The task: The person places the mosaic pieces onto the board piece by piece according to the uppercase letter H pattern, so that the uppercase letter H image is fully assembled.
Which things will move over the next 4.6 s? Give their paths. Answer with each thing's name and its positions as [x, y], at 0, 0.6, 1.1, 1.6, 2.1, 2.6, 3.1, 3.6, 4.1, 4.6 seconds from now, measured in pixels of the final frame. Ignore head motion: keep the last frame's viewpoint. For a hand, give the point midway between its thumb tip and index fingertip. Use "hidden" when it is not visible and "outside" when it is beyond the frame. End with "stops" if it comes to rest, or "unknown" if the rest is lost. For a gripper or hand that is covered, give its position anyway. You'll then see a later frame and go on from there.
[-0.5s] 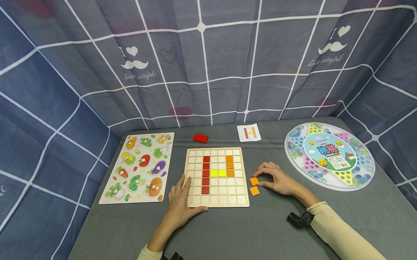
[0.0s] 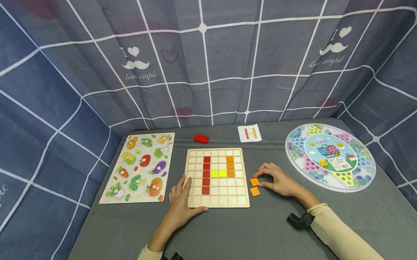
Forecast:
orange square mosaic tile: [255, 182] [245, 178] [231, 181] stops
right hand: [255, 183] [246, 180] [233, 183] [232, 184] [232, 185] [231, 185] [235, 187] [249, 191] [255, 194] [256, 193]

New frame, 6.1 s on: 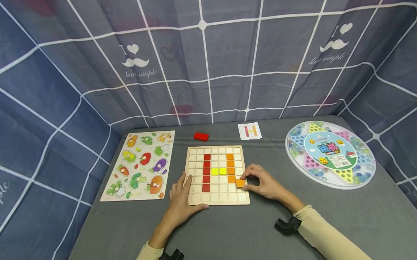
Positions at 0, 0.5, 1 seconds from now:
orange square mosaic tile: [240, 183] [232, 187] [232, 188]
right hand: [241, 187] [233, 191] [233, 191]

